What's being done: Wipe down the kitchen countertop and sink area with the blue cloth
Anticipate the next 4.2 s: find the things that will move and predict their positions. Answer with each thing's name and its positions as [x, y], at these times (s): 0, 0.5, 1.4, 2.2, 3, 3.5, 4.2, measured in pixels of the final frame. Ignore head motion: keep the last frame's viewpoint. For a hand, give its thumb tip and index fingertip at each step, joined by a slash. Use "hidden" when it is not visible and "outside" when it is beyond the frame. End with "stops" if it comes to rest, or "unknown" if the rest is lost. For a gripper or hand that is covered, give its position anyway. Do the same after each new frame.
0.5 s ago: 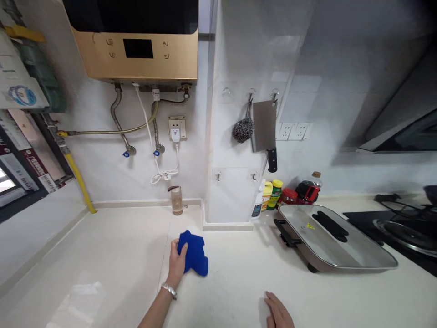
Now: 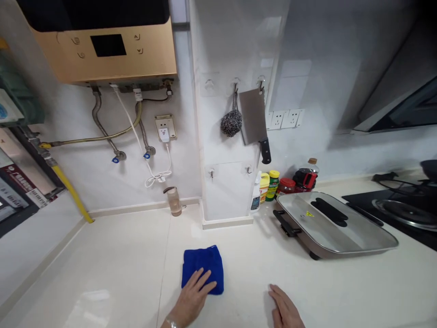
blue cloth: [203, 270] [204, 271] [216, 280] [214, 256] [217, 279] [216, 278] [218, 283]
left hand: [199, 291]/[216, 280] [191, 295]/[195, 278] [189, 305]/[196, 297] [187, 255]/[192, 249] [196, 280]/[200, 269] [196, 286]/[202, 282] [198, 296]/[201, 286]
right hand: [275, 308]/[268, 291] [243, 301]/[237, 286] [246, 284]/[245, 287] [241, 258]/[241, 258] [237, 273]/[231, 259] [240, 279]/[233, 271] [249, 296]/[241, 281]

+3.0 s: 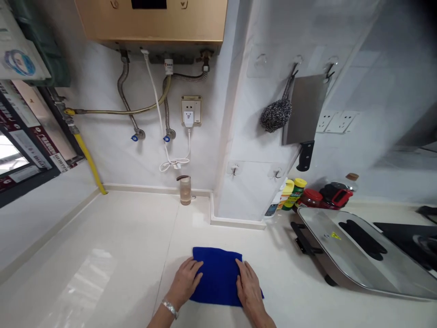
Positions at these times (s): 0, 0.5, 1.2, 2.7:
blue cloth: [218, 276] [218, 276] [220, 282] [235, 299]
left hand: [198, 273]/[203, 263] [197, 278]/[204, 276] [198, 289]/[202, 280] [205, 254]/[195, 261]
right hand: [240, 276]/[237, 260] [243, 282]/[237, 273] [252, 303]/[246, 287] [279, 276]/[272, 261]

